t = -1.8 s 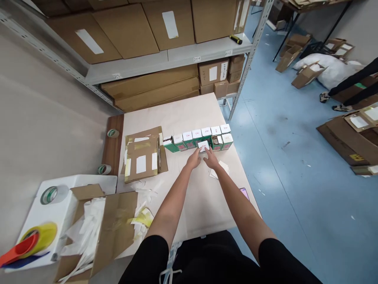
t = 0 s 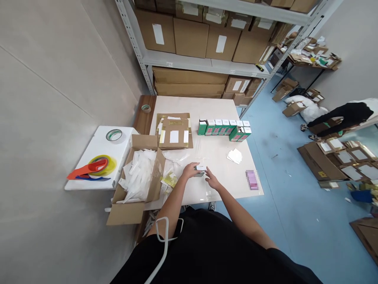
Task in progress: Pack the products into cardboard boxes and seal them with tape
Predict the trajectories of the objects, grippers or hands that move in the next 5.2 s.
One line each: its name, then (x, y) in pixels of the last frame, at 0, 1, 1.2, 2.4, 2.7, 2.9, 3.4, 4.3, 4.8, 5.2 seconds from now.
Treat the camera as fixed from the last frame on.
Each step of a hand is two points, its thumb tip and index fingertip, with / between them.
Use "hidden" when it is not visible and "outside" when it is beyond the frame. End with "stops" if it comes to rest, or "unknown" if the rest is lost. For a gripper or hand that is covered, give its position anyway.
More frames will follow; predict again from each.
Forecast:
light green tumbler: hidden hidden hidden (199, 169) (199, 168) (200, 166) (213, 153) (222, 165) (228, 168) (226, 169)
left hand: (201, 171)/(199, 165) (195, 166)/(198, 163) (195, 166)/(197, 162) (201, 178)/(197, 167) (201, 178)/(197, 167) (201, 177)/(196, 166) (199, 180)/(188, 163) (229, 162)/(204, 141) (235, 163)/(209, 145) (233, 163)/(203, 142)
right hand: (206, 180)/(205, 166) (205, 175)/(203, 168) (201, 172)/(202, 170) (198, 174)/(201, 169) (198, 172)/(201, 167) (200, 167)/(203, 159) (214, 147)/(216, 132) (231, 169)/(227, 143) (230, 179)/(225, 154) (232, 183)/(225, 153)

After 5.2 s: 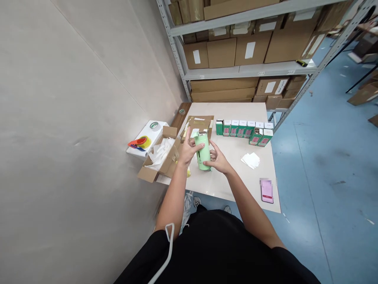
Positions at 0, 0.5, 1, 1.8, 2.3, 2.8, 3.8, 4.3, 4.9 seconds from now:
light green tumbler: (203, 151) (195, 140) (185, 137) (187, 136) (195, 146) (197, 152) (203, 157) hidden hidden
left hand: (204, 143)/(188, 126) (193, 136)/(177, 120) (184, 131)/(172, 115) (184, 131)/(181, 115) (193, 138)/(194, 132) (198, 149)/(198, 142) (203, 161)/(206, 154) (207, 164)/(206, 164) (207, 161)/(202, 152)
right hand: (203, 162)/(209, 139) (190, 156)/(206, 133) (180, 150)/(198, 128) (185, 147)/(199, 129) (197, 155)/(205, 141) (208, 166)/(207, 160) stops

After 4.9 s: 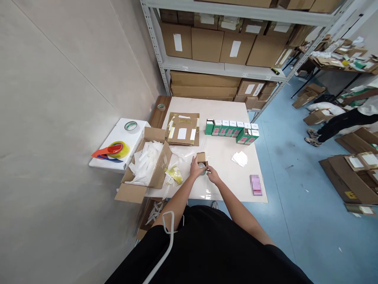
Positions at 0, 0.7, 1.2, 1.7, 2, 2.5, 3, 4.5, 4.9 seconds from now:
small green and white product box: (202, 165) (201, 168) (201, 169) (200, 168) (194, 157) (191, 156) stops
orange and blue tape dispenser: (112, 151) (112, 151) (112, 151) (112, 151) (112, 151) (112, 151) (112, 151) (210, 157) (229, 172)
left hand: (204, 166)/(197, 156) (198, 167)/(198, 161) (199, 171)/(201, 166) (197, 173)/(200, 164) (193, 164)/(193, 155) (171, 157)/(172, 149) (95, 171)/(94, 166) (176, 148)/(175, 142) (197, 155)/(196, 149)
right hand: (208, 173)/(204, 165) (206, 177)/(203, 167) (207, 177)/(205, 168) (206, 176)/(203, 167) (198, 167)/(195, 158) (189, 165)/(191, 160) (119, 161)/(119, 154) (207, 164)/(209, 159) (227, 178)/(226, 173)

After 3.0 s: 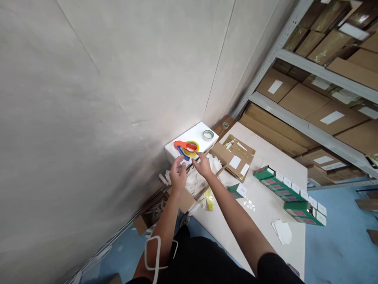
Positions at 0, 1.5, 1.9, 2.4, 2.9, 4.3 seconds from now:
orange and blue tape dispenser: (187, 148) (269, 212) (271, 239) (275, 254) stops
left hand: (185, 163)/(184, 157) (260, 190)/(259, 182) (273, 210)/(272, 201) (277, 220)/(275, 210) (261, 207)/(259, 199) unknown
right hand: (193, 160)/(195, 153) (260, 216)/(264, 212) (265, 245)/(265, 237) (270, 260)/(268, 251) (262, 228)/(263, 217) (238, 176)/(237, 171)

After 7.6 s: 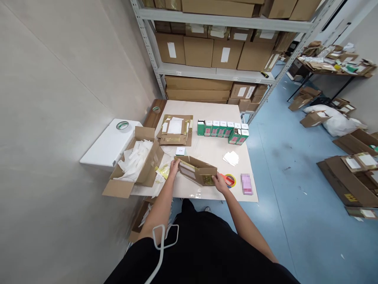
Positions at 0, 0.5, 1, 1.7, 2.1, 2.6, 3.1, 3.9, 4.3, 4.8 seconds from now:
orange and blue tape dispenser: (228, 181) (228, 181) (228, 181) (228, 181) (228, 181) (228, 181) (227, 179) (237, 174) (226, 168) (215, 172)
brown cardboard box with white labels: (196, 171) (189, 174) (191, 174) (195, 174) (194, 178) (194, 180) (192, 180) (195, 179) (204, 175) (204, 175)
left hand: (180, 160)/(180, 161) (177, 171)/(173, 165) (181, 176)/(177, 171) (184, 176)/(181, 174) (187, 179)/(175, 169) (187, 178)/(185, 171) (187, 179)/(184, 173) (193, 180)/(187, 172) (203, 173)/(198, 166) (202, 176)/(197, 165)
right hand: (212, 177)/(210, 175) (202, 171)/(204, 168) (203, 172)/(206, 169) (212, 171)/(209, 171) (205, 181)/(213, 170) (205, 178)/(209, 171) (224, 179)/(225, 175) (233, 178)/(233, 176) (225, 174)/(226, 173) (215, 177)/(215, 177)

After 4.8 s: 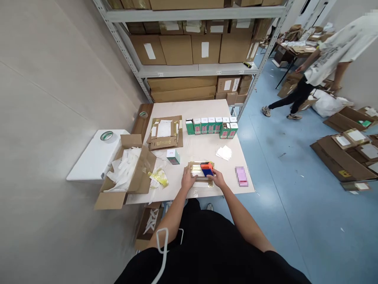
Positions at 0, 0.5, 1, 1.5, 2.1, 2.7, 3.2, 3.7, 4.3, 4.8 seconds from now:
orange and blue tape dispenser: (207, 169) (205, 169) (204, 170) (204, 169) (200, 166) (197, 164) (196, 163) (197, 165) (220, 167) (229, 169)
left hand: (196, 175)/(190, 164) (197, 172)/(194, 165) (190, 170)/(192, 169) (181, 166)/(181, 168) (182, 167)/(180, 170) (187, 168)/(186, 171) (189, 171)/(187, 173) (194, 177)/(193, 162) stops
right hand: (208, 174)/(209, 174) (205, 175)/(207, 175) (205, 175)/(206, 173) (208, 172)/(204, 168) (201, 163)/(202, 165) (198, 163)/(199, 164) (197, 162)/(199, 163) (198, 163)/(200, 164) (219, 165)/(224, 167) (230, 168)/(235, 170)

